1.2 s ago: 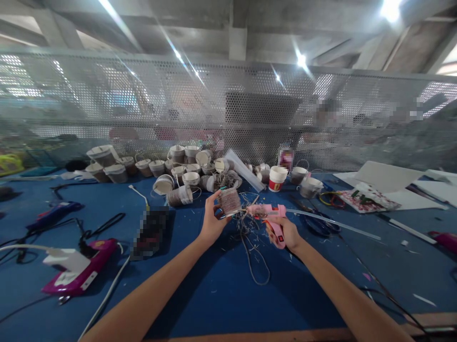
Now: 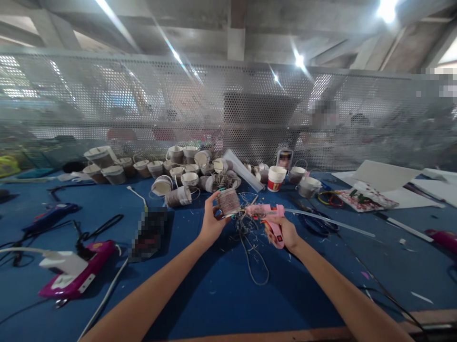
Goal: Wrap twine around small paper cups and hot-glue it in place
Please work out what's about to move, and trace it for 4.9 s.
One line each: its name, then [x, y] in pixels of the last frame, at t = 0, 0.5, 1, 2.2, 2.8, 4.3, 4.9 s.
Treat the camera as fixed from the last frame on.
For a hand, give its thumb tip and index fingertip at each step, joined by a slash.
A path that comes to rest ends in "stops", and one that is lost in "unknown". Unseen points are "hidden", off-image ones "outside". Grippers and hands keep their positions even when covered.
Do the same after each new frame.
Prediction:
pink hot glue gun: [270, 213] [270, 213] [270, 213] [270, 214] [271, 212] [278, 206] [268, 214]
right hand: [268, 217]/[271, 230] [268, 216]/[271, 229] [268, 216]/[271, 230] [269, 217]/[271, 231] [269, 216]/[272, 230] [275, 210]/[273, 220] [272, 218]/[273, 201]

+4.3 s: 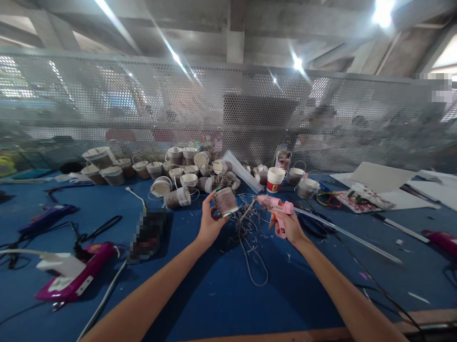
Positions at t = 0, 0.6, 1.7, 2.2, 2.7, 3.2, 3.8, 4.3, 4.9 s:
twine-wrapped paper cup: [226, 201] [230, 202] [240, 210] [240, 210] [241, 210] [228, 202] [224, 208] [232, 211] [232, 211]
pink hot glue gun: [277, 207] [267, 215] [268, 214] [268, 214] [268, 214] [268, 214] [269, 215] [286, 200] [282, 202]
loose twine strand: [250, 252] [250, 252] [263, 255] [263, 254] [263, 255] [244, 249] stops
left hand: [230, 215]/[216, 194] [229, 215]/[220, 192] [236, 225]/[233, 198] [240, 227]/[232, 198] [242, 227]/[230, 197] [231, 217]/[217, 194] [227, 219]/[216, 199] [231, 223]/[224, 200] [234, 209]/[228, 188]
right hand: [274, 211]/[273, 221] [271, 219]/[272, 202] [260, 212]/[268, 229] [260, 213]/[267, 228] [259, 215]/[265, 228] [268, 213]/[268, 208] [278, 221]/[277, 214] [286, 208]/[277, 210] [280, 212]/[274, 216]

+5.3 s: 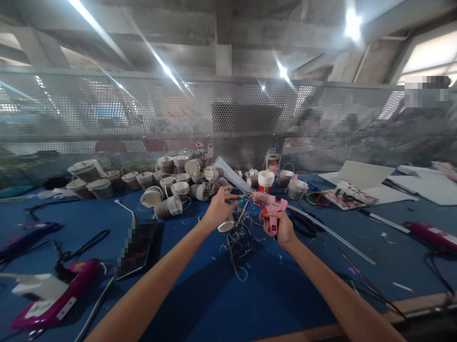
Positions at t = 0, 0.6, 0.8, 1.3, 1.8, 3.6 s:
twine-wrapped paper cup: [226, 221] [225, 221] [225, 221] [225, 221] [225, 221] [215, 210]
pink hot glue gun: [271, 203] [270, 204] [270, 204] [283, 202] [286, 202] hidden
left hand: [239, 203]/[234, 189] [238, 201]/[234, 192] [238, 202]/[234, 193] [231, 201]/[230, 191] [239, 193]/[240, 189] [222, 226]/[208, 201]
right hand: [271, 213]/[267, 217] [271, 214]/[268, 219] [271, 214]/[267, 218] [278, 208]/[275, 208] [280, 206]/[277, 209] unknown

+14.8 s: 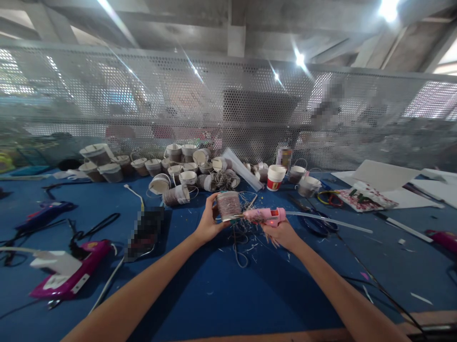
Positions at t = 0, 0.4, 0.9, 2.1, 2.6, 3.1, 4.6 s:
pink hot glue gun: [268, 216] [269, 215] [269, 214] [277, 207] [275, 213] stops
loose twine strand: [240, 244] [240, 244] [240, 244] [240, 244] [240, 244] [240, 244] [257, 245]
left hand: [232, 222]/[221, 196] [231, 221]/[219, 195] [230, 221]/[218, 195] [228, 217]/[214, 191] [231, 216]/[216, 186] [233, 217]/[219, 185] [239, 226]/[231, 200]
right hand: [261, 225]/[263, 229] [264, 226]/[268, 231] [265, 224]/[269, 229] [273, 211]/[276, 213] [281, 219]/[286, 197] [263, 218]/[262, 203] [261, 210]/[265, 225]

